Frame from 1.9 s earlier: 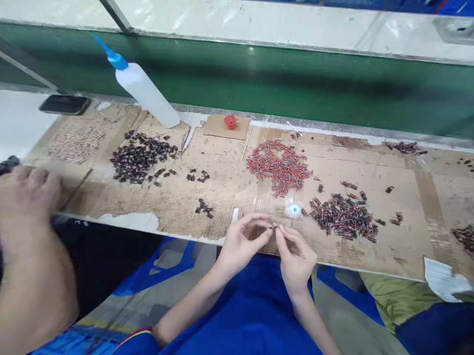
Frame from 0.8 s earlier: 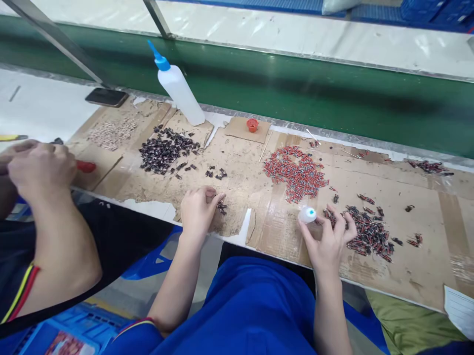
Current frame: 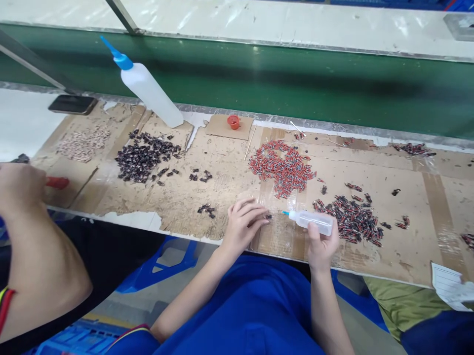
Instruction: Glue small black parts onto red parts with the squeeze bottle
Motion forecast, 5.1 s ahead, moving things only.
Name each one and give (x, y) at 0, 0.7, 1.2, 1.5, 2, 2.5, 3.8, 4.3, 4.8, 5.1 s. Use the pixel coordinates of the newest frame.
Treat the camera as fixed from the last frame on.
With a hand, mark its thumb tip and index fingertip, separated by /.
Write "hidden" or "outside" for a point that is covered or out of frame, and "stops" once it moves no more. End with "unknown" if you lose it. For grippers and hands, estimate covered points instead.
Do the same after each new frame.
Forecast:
small squeeze bottle with blue tip: (311, 221) (296, 221) (298, 221) (296, 221) (298, 221) (315, 215) (297, 212) stops
small black part: (268, 216) (269, 216) (270, 216) (270, 216) (270, 216) (267, 213) (267, 214) (273, 224) (277, 230) (276, 233)
small red part: hidden hidden hidden hidden hidden hidden (288, 229) (278, 226) (280, 230) (279, 232)
left hand: (265, 219)/(268, 213) (264, 217)/(269, 215) (265, 217)/(269, 215) (264, 217)/(269, 215) (265, 217)/(268, 215) (265, 211)/(268, 209) (262, 213)/(268, 211) (269, 227)/(274, 224) (273, 235)/(279, 233) (275, 236)/(280, 235)
right hand: (310, 221)/(314, 218) (292, 219)/(293, 216) (295, 218)/(295, 218) (293, 218)/(293, 218) (294, 217)/(294, 218) (305, 221)/(322, 219) (288, 233)/(285, 229) (281, 234)/(277, 228) (282, 235)/(279, 229) (280, 236)/(276, 233)

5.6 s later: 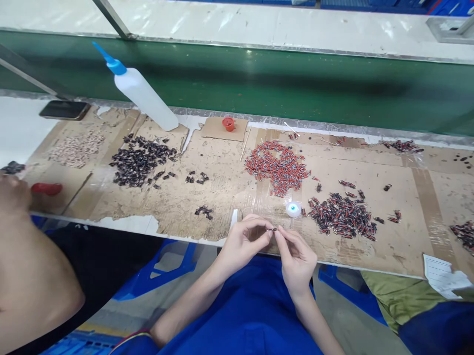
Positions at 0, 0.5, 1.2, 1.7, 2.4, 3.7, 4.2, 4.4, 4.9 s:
small squeeze bottle with blue tip: (293, 209) (293, 209) (297, 213) (316, 221) (293, 221) (292, 211) (267, 211) stops
small black part: (272, 230) (306, 233) hidden hidden hidden hidden hidden hidden hidden
small red part: (276, 229) (311, 233) hidden hidden hidden hidden hidden hidden hidden
small black part: hidden hidden (209, 215) (264, 218) (266, 218) (256, 211) (240, 206) (237, 206) (248, 212)
left hand: (273, 231)/(275, 231) (296, 240)/(301, 223) (209, 204)/(219, 205) (259, 217)/(265, 222) (260, 219)/(264, 218) (252, 212)/(259, 209) (235, 209)/(241, 205) (233, 209)/(237, 203) (244, 214)/(248, 211)
right hand: (277, 235)/(273, 231) (315, 238)/(315, 232) (287, 216)/(297, 214) (316, 223)/(316, 213) (290, 218)/(292, 221) (287, 218)/(300, 215) (266, 218)/(278, 203) (289, 200)/(288, 196) (292, 196)/(290, 190)

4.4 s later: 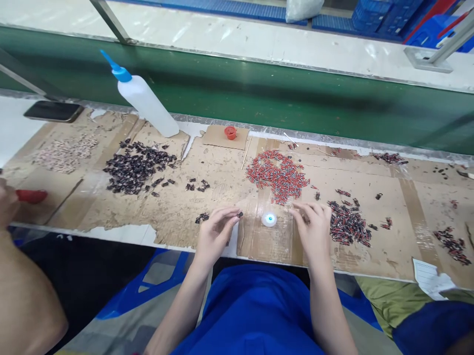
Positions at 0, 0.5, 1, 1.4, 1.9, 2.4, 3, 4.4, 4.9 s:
small squeeze bottle with blue tip: (269, 219) (269, 219) (269, 219) (269, 219) (269, 219) (269, 219) (269, 219) (299, 226) (300, 226)
small black part: (240, 215) (253, 221) (278, 233) (281, 233) (280, 236) (279, 242) hidden hidden hidden
small red part: (290, 207) (292, 203) (282, 231) (284, 232) (282, 235) (282, 241) hidden hidden hidden
left hand: (236, 218)/(240, 212) (249, 223)/(253, 220) (272, 238)/(281, 232) (275, 241)/(286, 235) (276, 241)/(283, 238) (275, 246)/(284, 245) (221, 220)/(231, 216) (266, 224)/(269, 221) (266, 223)/(268, 212)
right hand: (291, 209)/(290, 205) (294, 205)/(292, 199) (286, 238)/(280, 233) (285, 239)/(279, 232) (283, 242)/(276, 232) (284, 247)/(280, 235) (316, 227)/(329, 211) (294, 230)/(296, 222) (298, 222)/(297, 226)

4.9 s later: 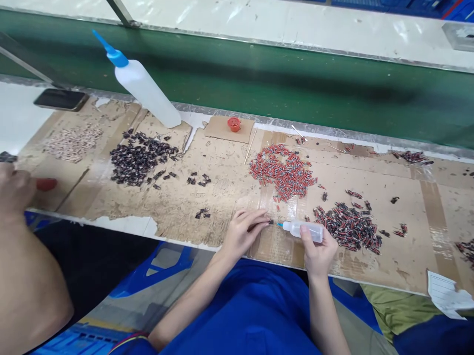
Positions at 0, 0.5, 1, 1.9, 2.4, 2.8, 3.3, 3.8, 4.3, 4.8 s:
small squeeze bottle with blue tip: (303, 230) (299, 229) (299, 230) (238, 202) (253, 209) stops
small black part: (271, 222) (271, 222) (271, 223) (217, 208) (217, 214) (222, 222) (260, 232) (266, 235) (270, 233) (298, 233)
small red part: hidden hidden hidden hidden hidden (275, 205) (275, 229) (269, 234) (273, 232) (303, 233)
left hand: (267, 223)/(270, 211) (267, 223)/(271, 213) (267, 223)/(270, 214) (214, 210)/(218, 206) (215, 217)/(218, 213) (218, 224)/(223, 223) (254, 234)/(260, 232) (262, 237)/(268, 237) (269, 236)/(273, 235) (285, 246)/(290, 229)
right hand: (301, 225)/(300, 229) (297, 226)/(295, 228) (298, 225)/(295, 229) (235, 210)/(245, 193) (247, 217)/(252, 202) (275, 209)/(275, 206) (279, 233)/(270, 226) (270, 236)/(265, 235) (273, 238)/(270, 235) (308, 235)/(305, 231)

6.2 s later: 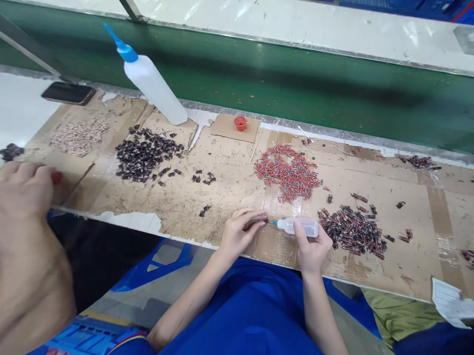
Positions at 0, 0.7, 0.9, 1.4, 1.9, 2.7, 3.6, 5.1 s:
small squeeze bottle with blue tip: (298, 227) (295, 225) (293, 225) (298, 226) (249, 204) (241, 197) stops
small black part: (266, 220) (266, 220) (266, 220) (266, 221) (230, 219) (233, 220) (264, 222) (288, 228)
small red part: hidden hidden hidden hidden hidden (275, 188) (270, 220) (294, 227)
left hand: (264, 222)/(267, 215) (264, 221)/(267, 217) (264, 221)/(267, 217) (264, 221)/(268, 218) (227, 222)/(228, 216) (231, 223)/(227, 219) (259, 226)/(252, 207) (283, 237)/(279, 214)
right hand: (294, 221)/(293, 222) (291, 221)/(290, 224) (289, 222)/(288, 221) (297, 219)/(296, 224) (240, 207)/(256, 201) (274, 195)/(268, 188) (271, 221)/(270, 217) (300, 233)/(294, 228)

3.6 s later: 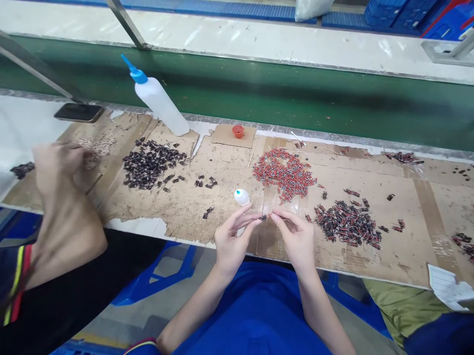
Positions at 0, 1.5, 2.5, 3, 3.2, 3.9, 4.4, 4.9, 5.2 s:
small squeeze bottle with blue tip: (242, 197) (242, 197) (294, 215) (297, 219) (292, 219) (292, 218) (291, 218) (258, 204) (249, 202)
small black part: (264, 217) (287, 221) hidden hidden hidden hidden hidden hidden hidden
small red part: (270, 215) (292, 220) hidden hidden hidden hidden hidden hidden hidden
small black part: hidden hidden (264, 218) (265, 217) (264, 216) (265, 216) (265, 216) (246, 216) (239, 220)
left hand: (259, 220)/(252, 204) (282, 228)/(278, 208) (263, 216)/(268, 218) (260, 219)/(264, 212) (260, 219)/(263, 211) (261, 218)/(263, 214) (261, 218)/(264, 215) (242, 218)/(248, 213) (234, 222)/(240, 221)
right hand: (271, 215)/(269, 213) (297, 225)/(293, 221) (284, 219)/(289, 208) (292, 216)/(294, 216) (288, 215)/(288, 217) (287, 214)/(288, 220) (287, 214)/(289, 222) (252, 211)/(264, 193) (242, 206)/(245, 192)

